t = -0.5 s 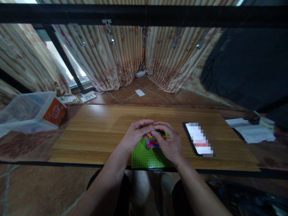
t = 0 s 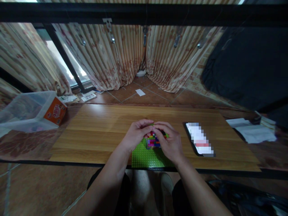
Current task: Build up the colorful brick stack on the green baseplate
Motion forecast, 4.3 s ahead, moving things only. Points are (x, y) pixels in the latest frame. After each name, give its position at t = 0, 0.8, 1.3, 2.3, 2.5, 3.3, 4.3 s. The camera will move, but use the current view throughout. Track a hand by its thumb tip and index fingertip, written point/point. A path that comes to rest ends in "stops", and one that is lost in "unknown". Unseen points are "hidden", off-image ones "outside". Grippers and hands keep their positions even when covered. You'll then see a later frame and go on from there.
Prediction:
left hand: (155, 128)/(155, 124) (156, 129)/(155, 124) (155, 129)/(154, 123) (148, 121)/(150, 124) (148, 122)/(150, 125) (150, 124)/(151, 127) (150, 125)/(151, 127)

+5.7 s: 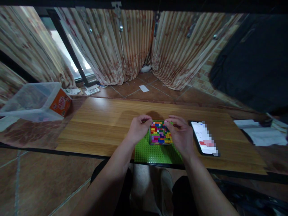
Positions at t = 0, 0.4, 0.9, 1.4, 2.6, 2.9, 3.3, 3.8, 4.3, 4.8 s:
left hand: (152, 120)/(153, 121) (154, 125)/(156, 121) (156, 127)/(159, 125) (158, 127)/(160, 126) stops
right hand: (167, 122)/(165, 122) (164, 125)/(163, 124) (163, 127)/(161, 127) (163, 126)/(161, 126) (164, 126)/(161, 127) (163, 126)/(161, 127) (163, 126)/(161, 127) (163, 126)/(161, 126) (162, 126)/(161, 124) (163, 126)/(162, 124)

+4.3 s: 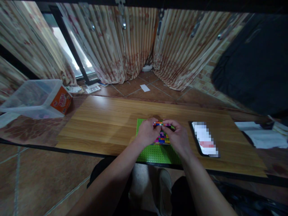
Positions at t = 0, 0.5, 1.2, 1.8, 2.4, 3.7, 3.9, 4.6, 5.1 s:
left hand: (158, 126)/(161, 127) (158, 126)/(161, 128) (158, 126)/(161, 128) (159, 126)/(161, 127) (159, 126)/(162, 126) (156, 121)/(157, 119) (156, 121)/(158, 125) (155, 117)/(160, 122) (153, 113)/(158, 115)
right hand: (163, 126)/(162, 124) (163, 126)/(162, 124) (164, 126)/(162, 124) (163, 124)/(161, 121) (163, 123)/(162, 121) (163, 121)/(161, 122) (164, 121)/(161, 124) (168, 120)/(162, 122) (174, 116)/(161, 117)

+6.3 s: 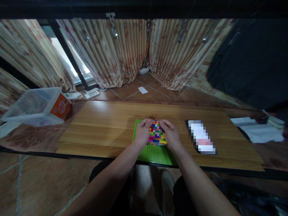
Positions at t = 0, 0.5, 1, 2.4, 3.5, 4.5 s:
left hand: (152, 120)/(155, 123) (152, 121)/(156, 124) (147, 116)/(155, 122) (151, 121)/(155, 123) (158, 124)/(156, 124) (126, 114)/(130, 116)
right hand: (159, 121)/(157, 122) (159, 121)/(156, 123) (168, 118)/(159, 122) (165, 119)/(160, 123) (164, 118)/(160, 124) (163, 110)/(156, 113)

